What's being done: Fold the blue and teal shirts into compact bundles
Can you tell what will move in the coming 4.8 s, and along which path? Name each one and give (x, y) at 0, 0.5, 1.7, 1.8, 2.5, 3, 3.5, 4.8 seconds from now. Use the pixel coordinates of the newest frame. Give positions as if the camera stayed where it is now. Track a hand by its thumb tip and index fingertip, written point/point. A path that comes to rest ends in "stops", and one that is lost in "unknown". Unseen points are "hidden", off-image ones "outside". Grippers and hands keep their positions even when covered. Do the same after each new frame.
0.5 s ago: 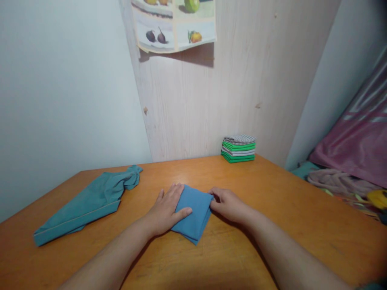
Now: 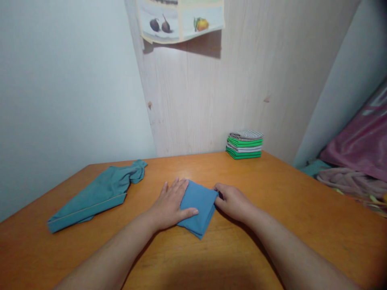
left hand: (195, 212)/(188, 183) (190, 199)/(193, 180) (192, 216)/(194, 194) (192, 219)/(194, 194) (180, 233)/(195, 221) (182, 235)/(194, 225) (182, 236)/(194, 225) (181, 201)/(188, 194)
right hand: (217, 197)/(213, 197) (224, 188)/(219, 185) (200, 231)/(202, 236) (199, 232)/(203, 238) (219, 191)/(218, 191) (216, 203)/(211, 198) (203, 234)/(201, 233) (205, 204)/(204, 194)

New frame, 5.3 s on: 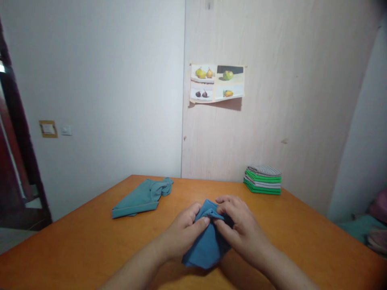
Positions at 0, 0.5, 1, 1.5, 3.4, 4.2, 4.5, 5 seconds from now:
folded blue shirt: (208, 238) (206, 261) (205, 271) (211, 268) (246, 234) (251, 254) stops
left hand: (210, 218)/(213, 216) (208, 218)/(216, 229) (206, 241)/(211, 239) (203, 228)/(209, 222) (251, 244)/(254, 236) unknown
right hand: (219, 221)/(219, 219) (218, 231)/(219, 232) (228, 255)/(229, 239) (241, 246)/(233, 220) (250, 253)/(235, 232) (262, 262)/(255, 244) (263, 262)/(254, 244) (261, 268)/(258, 245)

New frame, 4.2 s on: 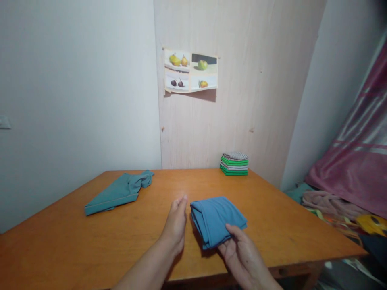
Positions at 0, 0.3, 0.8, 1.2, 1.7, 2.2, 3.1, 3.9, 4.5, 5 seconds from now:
folded blue shirt: (218, 220) (217, 221) (218, 219) (218, 219) (225, 215) (231, 206) (212, 210) (224, 219) (228, 220) (227, 222)
right hand: (226, 224)/(223, 214) (227, 225)/(223, 214) (224, 228)/(225, 214) (222, 226)/(223, 217) (229, 222)/(228, 212) (235, 212)/(232, 205) (237, 228)/(225, 207) (239, 211)/(230, 206) (241, 215)/(233, 210) (241, 216)/(233, 210)

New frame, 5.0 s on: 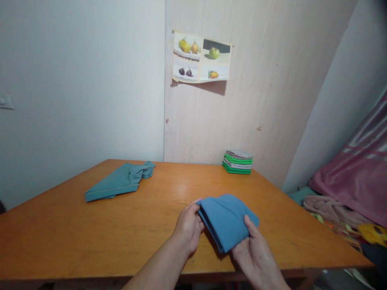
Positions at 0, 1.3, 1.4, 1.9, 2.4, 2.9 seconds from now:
folded blue shirt: (228, 221) (216, 244) (216, 244) (217, 243) (214, 243) (218, 231)
left hand: (204, 206)/(207, 200) (207, 215)/(203, 212) (206, 211)/(202, 209) (209, 206)/(209, 206) (215, 211)/(211, 208) (213, 196)/(208, 197)
right hand: (243, 216)/(234, 209) (234, 227)/(216, 225) (234, 229)/(217, 226) (235, 227)/(219, 223) (232, 229)/(219, 222) (233, 232)/(219, 226)

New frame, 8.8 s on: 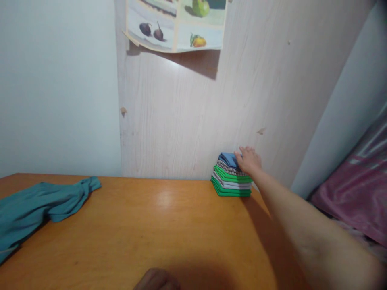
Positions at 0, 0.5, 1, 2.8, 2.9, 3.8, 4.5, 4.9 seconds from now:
teal polo shirt: (30, 209) (30, 209) (30, 209) (26, 223) (26, 222) (137, 250) (148, 271) (164, 254)
right hand: (238, 155)/(241, 150) (240, 156)/(238, 154) (214, 213)/(211, 210) unknown

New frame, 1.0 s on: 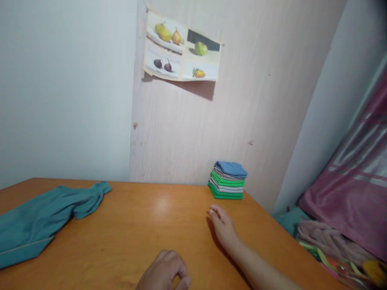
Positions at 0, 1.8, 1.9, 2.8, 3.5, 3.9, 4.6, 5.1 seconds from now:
teal polo shirt: (42, 215) (45, 222) (44, 221) (145, 245) (158, 259) (170, 247) outside outside
left hand: (185, 278)/(183, 283) (58, 243)/(65, 232) (44, 253)/(56, 239) outside outside/(108, 256) outside (86, 227)/(95, 221) (120, 282)/(131, 274)

